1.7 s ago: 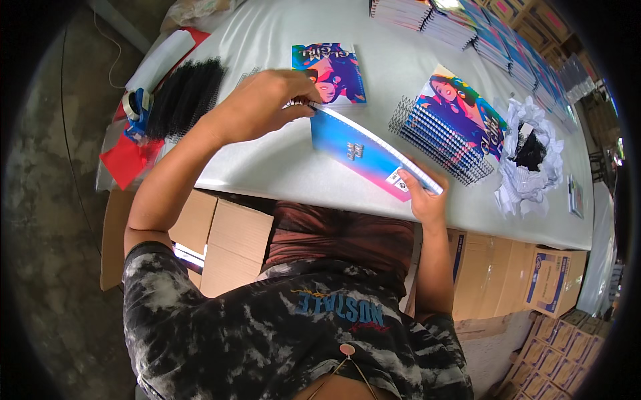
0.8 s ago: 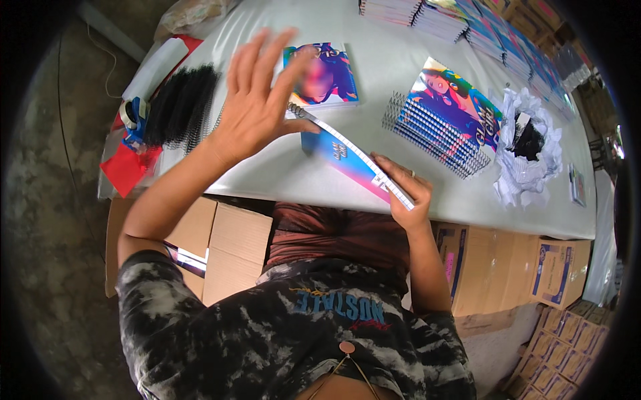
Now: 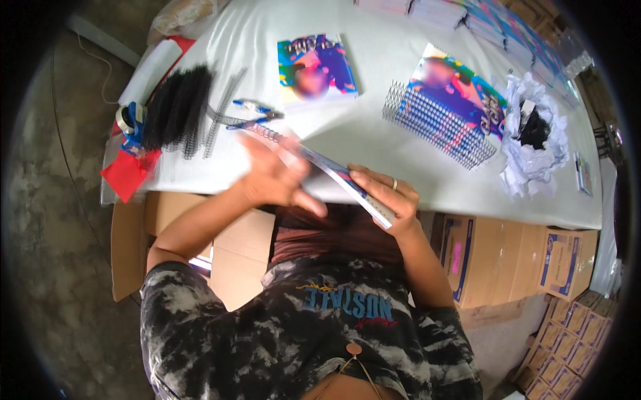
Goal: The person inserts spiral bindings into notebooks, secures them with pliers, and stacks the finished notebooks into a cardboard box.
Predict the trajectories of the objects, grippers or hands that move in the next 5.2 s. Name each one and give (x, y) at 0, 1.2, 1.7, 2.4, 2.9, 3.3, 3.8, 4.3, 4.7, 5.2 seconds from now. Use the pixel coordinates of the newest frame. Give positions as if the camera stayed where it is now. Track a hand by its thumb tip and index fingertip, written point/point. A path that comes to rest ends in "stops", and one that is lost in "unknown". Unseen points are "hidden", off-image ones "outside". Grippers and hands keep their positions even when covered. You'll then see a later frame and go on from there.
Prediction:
colorful Glam Girl notebook: (339, 177) (338, 165) (323, 165) (304, 133) (354, 185) (357, 177) (473, 69) (458, 93) (459, 92) (462, 89)
black spiral binding coil: (255, 128) (292, 127) (324, 164) (313, 117) (371, 138) (401, 164) (449, 102) (473, 67) stops
left hand: (318, 196)/(281, 135) (341, 238)/(345, 177) (333, 201)/(343, 132) (365, 235)/(365, 174) (351, 136)/(356, 125) (354, 138)/(356, 129) (438, 25)/(415, 11) (414, 67)/(407, 75) (321, 95)/(323, 72) (315, 100)/(316, 84)
right hand: (356, 191)/(354, 173) (368, 175)/(359, 158) (340, 186)/(336, 157) (338, 171)/(345, 136) (379, 146)/(378, 149) (373, 157)/(386, 147) (534, 157)/(528, 136) (496, 139)/(499, 129) (501, 145)/(511, 137) (401, 145)/(405, 128)

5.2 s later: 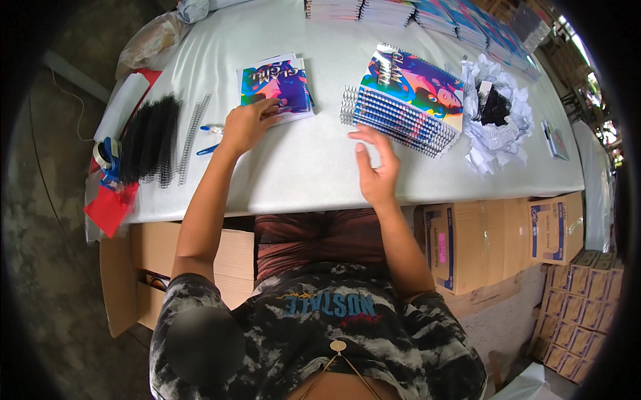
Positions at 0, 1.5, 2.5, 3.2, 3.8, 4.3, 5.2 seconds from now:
colorful Glam Girl notebook: (275, 88) (266, 85) (271, 87) (272, 86) (279, 85) (282, 87) (301, 143)
left hand: (276, 117)/(276, 103) (261, 87)/(249, 71) (266, 90)/(275, 82) (266, 92)/(278, 86) (275, 99)/(285, 90) (289, 111)/(290, 92) (272, 161)/(262, 141)
right hand: (359, 145)/(361, 129) (299, 112)/(308, 94) (302, 114)/(308, 89) (299, 101)/(308, 83) (301, 110)/(318, 77) (298, 103)/(323, 76) (340, 151)/(343, 139)

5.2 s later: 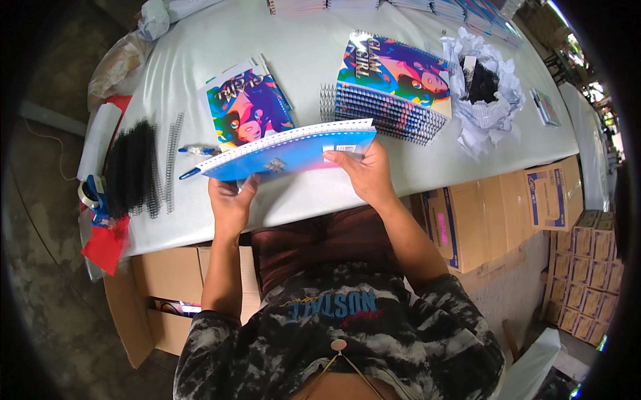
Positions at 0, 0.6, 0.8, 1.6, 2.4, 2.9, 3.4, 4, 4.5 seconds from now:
colorful Glam Girl notebook: (283, 154) (292, 150) (287, 157) (291, 148) (291, 150) (292, 150) (291, 155) (295, 162) (293, 172)
black spiral binding coil: (171, 160) (171, 160) (163, 155) (201, 163) (190, 201) (182, 203) (165, 200) (217, 145) (215, 159)
left hand: (257, 175)/(243, 156) (202, 159)/(202, 150) (171, 149)/(166, 153) (205, 140)/(212, 155) (192, 112)/(200, 137) (204, 127)/(209, 157) (205, 129)/(207, 133) (218, 144)/(216, 122) (249, 152)/(193, 99)
right hand: (326, 155)/(328, 141) (332, 158)/(326, 133) (327, 154)/(318, 134) (333, 147)/(325, 130) (332, 156)/(319, 137) (333, 148)/(325, 131) (333, 154)/(323, 138) (332, 170)/(320, 154) (324, 184)/(315, 163)

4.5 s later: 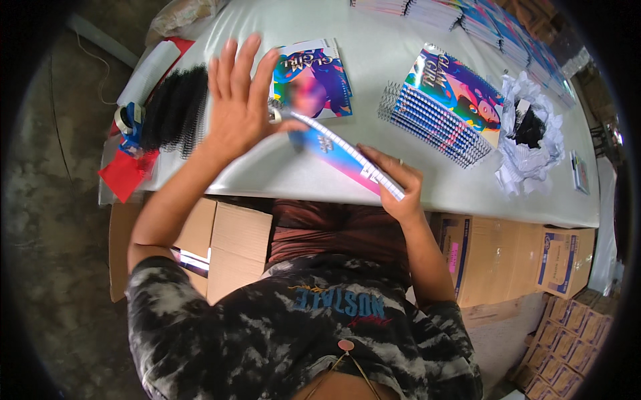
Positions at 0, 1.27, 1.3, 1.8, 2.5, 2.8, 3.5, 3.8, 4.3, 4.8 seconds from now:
colorful Glam Girl notebook: (340, 152) (336, 180) (338, 178) (328, 174) (304, 140) (293, 136) (308, 102) (325, 192) (319, 208) (328, 215)
black spiral binding coil: (278, 112) (250, 114) (249, 114) (235, 117) (286, 111) (280, 113) (322, 109) (334, 157) (331, 182) (402, 243)
left hand: (304, 121)/(272, 53) (317, 212)/(287, 138) (321, 223)/(303, 157) (342, 187)/(300, 105) (346, 243)/(354, 177) (350, 236)/(355, 165) (368, 214)/(319, 113) (302, 168)/(310, 158) (312, 178)/(317, 170) (328, 187)/(332, 187)
right hand: (366, 172)/(364, 150) (349, 190)/(347, 169) (351, 186)/(351, 165) (340, 187)/(339, 163) (337, 180)/(334, 152) (334, 178)/(330, 150) (311, 198)/(339, 128) (346, 163)/(338, 136) (332, 189)/(336, 176) (342, 205)/(344, 196)

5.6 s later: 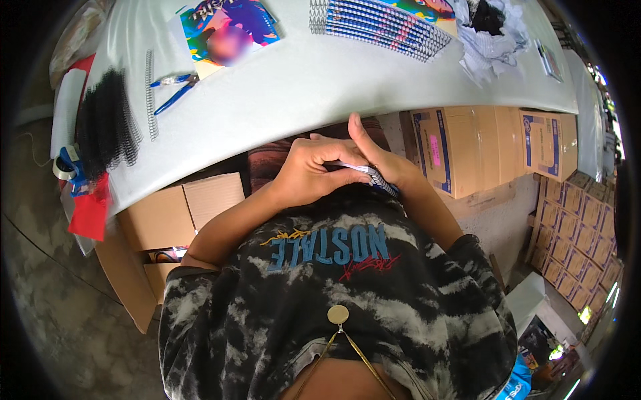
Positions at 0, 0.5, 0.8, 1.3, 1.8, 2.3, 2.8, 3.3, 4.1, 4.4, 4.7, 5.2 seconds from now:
colorful Glam Girl notebook: (366, 174) (349, 157) (345, 141) (340, 142) (331, 139) (424, 32) outside outside stops
colorful Glam Girl notebook: (229, 32) (229, 32) (229, 32) (229, 32) (229, 32) (229, 32) (229, 32) (227, 31) (274, 76) (299, 66) (304, 72) (298, 67)
black spiral binding coil: (379, 180) (357, 129) (350, 116) (356, 118) (350, 118) (465, 101) (394, 6) (383, 4) stops
black spiral binding coil: (150, 95) (150, 95) (150, 95) (150, 95) (150, 95) (150, 95) (150, 95) (150, 95) (150, 95) (150, 95) (150, 95) (157, 67)
left hand: (361, 176)/(362, 167) (342, 135)/(345, 128) (331, 121)/(335, 112) (325, 119)/(333, 111) (320, 118)/(326, 108) (308, 35)/(287, 2) outside (214, 7)/(200, 0) (250, 113)/(247, 90) (254, 85)/(249, 68) (245, 94)/(243, 79) (141, 68)/(150, 56)
right hand: (356, 116)/(323, 142) (357, 134)/(352, 126) (355, 126)/(352, 119) (343, 123)/(347, 114) (339, 123)/(343, 113) (502, 70)/(508, 52) (434, 24)/(447, 18) (349, 97)/(369, 54) (330, 60)/(352, 29) (333, 74)/(336, 57) (344, 62)/(344, 45) (347, 66)/(341, 43)

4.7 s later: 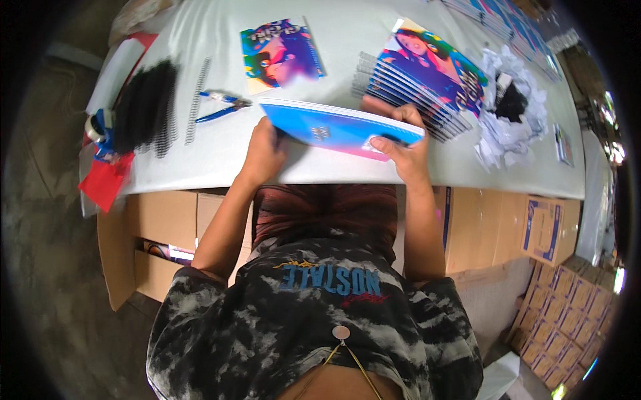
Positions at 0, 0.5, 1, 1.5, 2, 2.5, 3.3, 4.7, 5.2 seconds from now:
colorful Glam Girl notebook: (339, 129) (332, 126) (330, 125) (326, 134) (332, 132) (328, 133) (314, 140) (317, 143) (319, 146)
black spiral binding coil: (197, 101) (217, 78) (257, 96) (204, 137) (212, 143) (261, 91) (258, 94) (240, 101) (180, 94)
left hand: (282, 132)/(285, 117) (202, 73)/(212, 64) (257, 89)/(258, 107) (245, 58)/(248, 90) (257, 77)/(256, 98) (261, 93)/(266, 75) (286, 150)/(256, 80) (249, 113)/(262, 86) (265, 122)/(266, 98)
right hand: (375, 133)/(379, 118) (376, 136)/(377, 115) (371, 138)/(373, 119) (369, 143)/(365, 128) (368, 145)/(366, 128) (361, 153)/(354, 132) (346, 161)/(343, 139) (356, 156)/(350, 139) (355, 158)/(348, 140)

